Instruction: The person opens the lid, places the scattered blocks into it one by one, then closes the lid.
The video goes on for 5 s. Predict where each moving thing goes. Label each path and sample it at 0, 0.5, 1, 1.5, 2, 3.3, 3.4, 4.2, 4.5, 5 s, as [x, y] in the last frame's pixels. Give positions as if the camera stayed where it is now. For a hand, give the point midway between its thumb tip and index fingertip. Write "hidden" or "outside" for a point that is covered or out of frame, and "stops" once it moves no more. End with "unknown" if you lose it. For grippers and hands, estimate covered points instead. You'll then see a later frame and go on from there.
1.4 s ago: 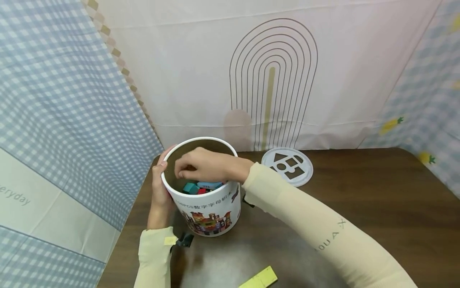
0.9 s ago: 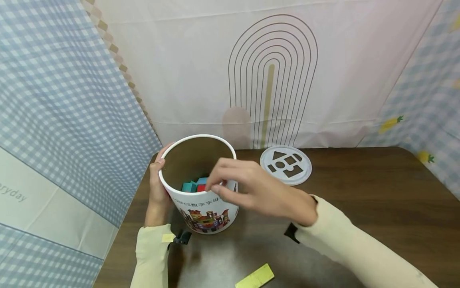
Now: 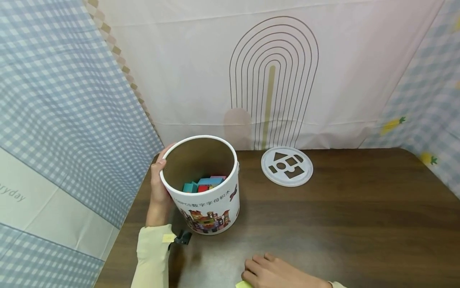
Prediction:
yellow rectangular block: [244, 285] [247, 277] [241, 230] [203, 175] [200, 183] hidden hidden hidden hidden hidden
left hand: [171, 152] [172, 152] [172, 152] [172, 152] [173, 152] [173, 153] [172, 153] [167, 174] [180, 191] [204, 182]
right hand: [249, 285] [242, 278] [231, 231] [206, 179] [204, 184] [208, 182] [211, 190] [292, 207] [327, 198] [335, 182]

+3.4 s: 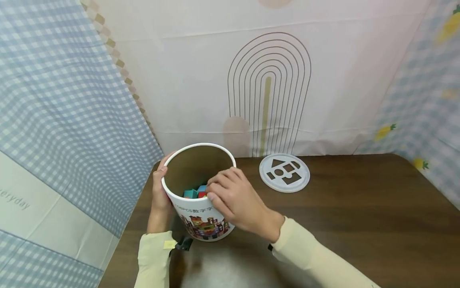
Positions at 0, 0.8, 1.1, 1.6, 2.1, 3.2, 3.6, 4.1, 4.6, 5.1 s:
white shape-sorter lid: [284, 173] [284, 173] [284, 173] [284, 173] [284, 173] [286, 174] [287, 184] [286, 171] [228, 143] [195, 172]
left hand: [173, 159] [168, 180] [180, 195] [204, 186] [206, 191] [195, 184] [193, 183] [181, 187] [181, 188] [165, 191]
right hand: [210, 194] [289, 211] [322, 201] [330, 185] [323, 185] [313, 179] [311, 176] [304, 165] [244, 172] [212, 197]

